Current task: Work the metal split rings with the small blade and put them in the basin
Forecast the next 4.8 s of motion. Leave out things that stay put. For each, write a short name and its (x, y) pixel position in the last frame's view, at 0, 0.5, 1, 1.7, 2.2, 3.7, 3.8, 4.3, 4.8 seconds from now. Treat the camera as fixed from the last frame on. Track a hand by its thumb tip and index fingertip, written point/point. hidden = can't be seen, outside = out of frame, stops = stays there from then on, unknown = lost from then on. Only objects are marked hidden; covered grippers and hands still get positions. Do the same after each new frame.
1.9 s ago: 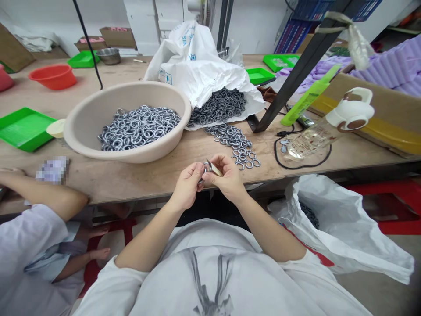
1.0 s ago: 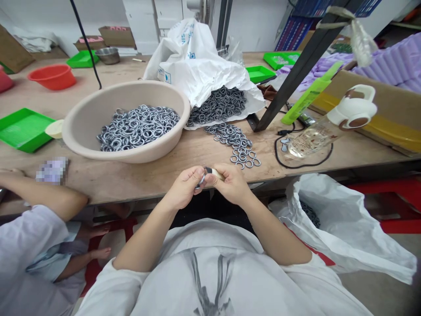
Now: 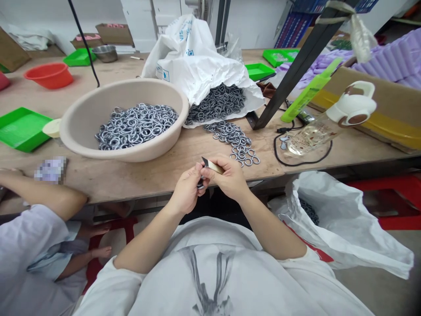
small blade with pale handle: (212, 165) (210, 178) (223, 151) (219, 119) (211, 135) (216, 160) (216, 164) (208, 175) (212, 171)
bunch of metal split rings: (201, 179) (201, 172) (173, 141) hidden hidden hidden hidden hidden hidden
bunch of metal split rings: hidden hidden hidden hidden hidden (205, 169) (206, 171) (204, 170) (191, 176)
left hand: (208, 163)/(204, 177) (203, 158)/(201, 174) (173, 136)/(176, 149) (209, 145)/(201, 141) (212, 143)/(211, 130) (207, 163)/(204, 174) (210, 166)/(206, 176) (207, 167)/(200, 179) (194, 171)/(197, 168)
right hand: (202, 168)/(202, 168) (201, 177)/(210, 182) (224, 149)/(229, 163) (217, 117)/(227, 120) (210, 137)/(210, 135) (204, 162)/(208, 165) (204, 165)/(206, 165) (205, 178)/(209, 186) (209, 174)/(208, 167)

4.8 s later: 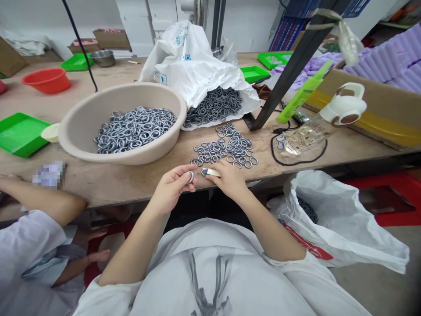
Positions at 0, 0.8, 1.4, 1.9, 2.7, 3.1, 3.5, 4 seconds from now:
small blade with pale handle: (210, 172) (210, 169) (202, 179) (195, 163) (206, 173) (204, 178) (205, 166) (204, 154)
bunch of metal split rings: (191, 177) (198, 171) (196, 176) (181, 178) (198, 178) (195, 178) (201, 181) (180, 175)
left hand: (194, 173)/(196, 170) (197, 168)/(197, 175) (197, 167)/(193, 180) (182, 171)/(187, 176) (200, 172)/(200, 180) (200, 170)/(195, 181) (205, 177)/(198, 190) (187, 170)/(187, 165)
right hand: (208, 175)/(207, 169) (200, 170)/(200, 173) (200, 181)/(207, 189) (194, 167)/(195, 161) (195, 180)/(196, 171) (198, 179)/(210, 184) (202, 164)/(215, 177) (191, 157)/(197, 162)

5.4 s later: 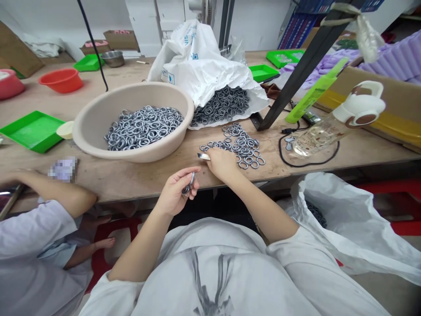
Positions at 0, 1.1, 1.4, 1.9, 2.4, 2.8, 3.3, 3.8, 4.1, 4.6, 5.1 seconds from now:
small blade with pale handle: (204, 156) (216, 170) (211, 174) (217, 155) (210, 153) (212, 166) (206, 175) (225, 154) (216, 158) (217, 163) (217, 161)
bunch of metal split rings: (189, 183) (205, 173) (200, 177) (208, 190) (184, 182) (205, 172) (199, 177) (205, 188) (190, 184) (199, 175) (204, 177)
left hand: (195, 174)/(198, 171) (207, 166)/(206, 177) (203, 163)/(201, 179) (208, 177)/(201, 193) (192, 168)/(192, 167) (206, 167)/(204, 176) (203, 165)/(200, 180) (209, 175)/(204, 188) (195, 173)/(199, 170) (208, 168)/(208, 174) (205, 166)/(204, 181)
right hand: (207, 158)/(209, 157) (207, 171)/(205, 169) (207, 172)/(210, 179) (213, 155)/(220, 169) (203, 155)/(206, 160) (208, 166)/(206, 164) (204, 174)/(209, 178) (221, 152)/(226, 167) (214, 161)/(220, 160) (207, 164)/(209, 172) (211, 165)/(208, 167)

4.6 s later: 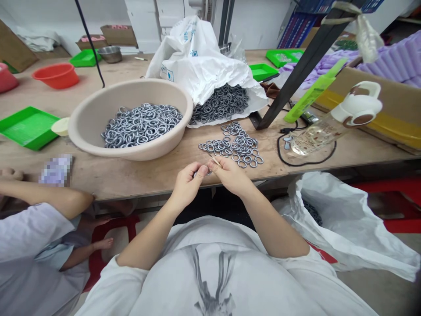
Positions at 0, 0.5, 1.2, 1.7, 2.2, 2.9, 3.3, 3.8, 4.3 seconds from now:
small blade with pale handle: (216, 162) (216, 160) (214, 150) (206, 143) (217, 154) (220, 158) (221, 166) (212, 174) (207, 162)
bunch of metal split rings: (197, 174) (203, 176) (199, 183) (184, 178) (194, 167) (201, 164) (208, 189) (203, 182) (138, 110)
left hand: (207, 167)/(207, 173) (204, 164)/(203, 180) (205, 171)/(200, 187) (186, 165)/(189, 165) (202, 157)/(202, 162) (211, 163)/(206, 168) (216, 170)/(211, 185) (213, 171)/(204, 180) (144, 112)/(146, 112)
right hand: (206, 162)/(208, 170) (210, 164)/(207, 166) (211, 151)/(214, 156) (205, 147)/(208, 142) (208, 154)/(209, 160) (209, 161)/(209, 163) (209, 171)/(209, 167) (211, 174)/(214, 182) (199, 165)/(204, 164)

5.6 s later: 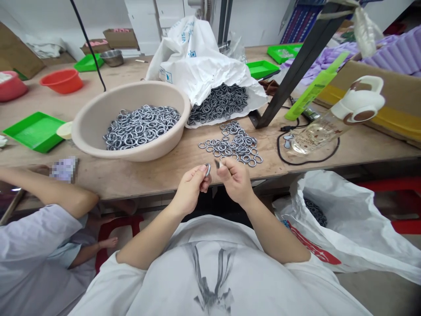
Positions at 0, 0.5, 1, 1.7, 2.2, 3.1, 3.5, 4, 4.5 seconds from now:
small blade with pale handle: (219, 164) (207, 173) (202, 143) (212, 168) (220, 149) (214, 161) (211, 156) (213, 159) (240, 188)
metal split ring: (207, 170) (202, 171) (189, 171) (200, 171) (180, 157) hidden hidden hidden hidden
metal split ring: hidden hidden hidden hidden hidden (199, 162) (198, 158) (195, 160) (185, 158)
left hand: (209, 166)/(205, 180) (205, 169)/(199, 182) (191, 168)/(193, 164) (204, 164)/(200, 178) (178, 153)/(184, 156) (203, 157)/(203, 164) (200, 157)/(201, 161) (193, 154)/(197, 162) (185, 154)/(187, 159)
right hand: (215, 167)/(219, 177) (202, 168)/(207, 181) (201, 147)/(203, 148) (209, 166)/(210, 174) (212, 150)/(219, 156) (204, 160)/(204, 161) (205, 158)/(205, 156) (203, 160)/(206, 163) (234, 194)/(239, 199)

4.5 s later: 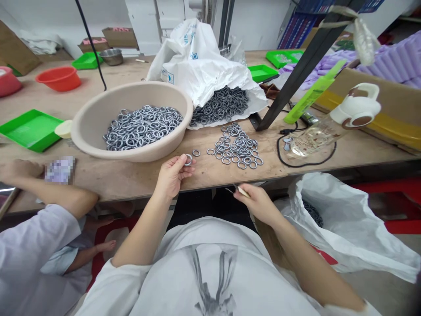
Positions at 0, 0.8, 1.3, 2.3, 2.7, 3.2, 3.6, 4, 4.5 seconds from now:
small blade with pale handle: (241, 190) (219, 174) (221, 163) (203, 183) (205, 151) (199, 152) (208, 166) (220, 174) (209, 180)
metal split ring: (187, 160) (205, 174) (205, 178) (198, 179) (197, 185) (181, 172) (201, 173) (208, 184) (204, 180)
left hand: (189, 155)/(189, 161) (211, 170)/(205, 174) (206, 167)/(205, 182) (198, 170)/(195, 184) (199, 178)/(199, 192) (182, 159)/(185, 165) (203, 163)/(203, 173) (213, 169)/(210, 181) (206, 167)/(203, 181)
right hand: (235, 196)/(240, 201) (207, 175)/(208, 174) (210, 166)/(210, 170) (197, 187)/(212, 192) (201, 155)/(209, 157) (199, 156)/(204, 153) (202, 172)/(204, 171) (211, 173)/(210, 170) (206, 184)/(216, 190)

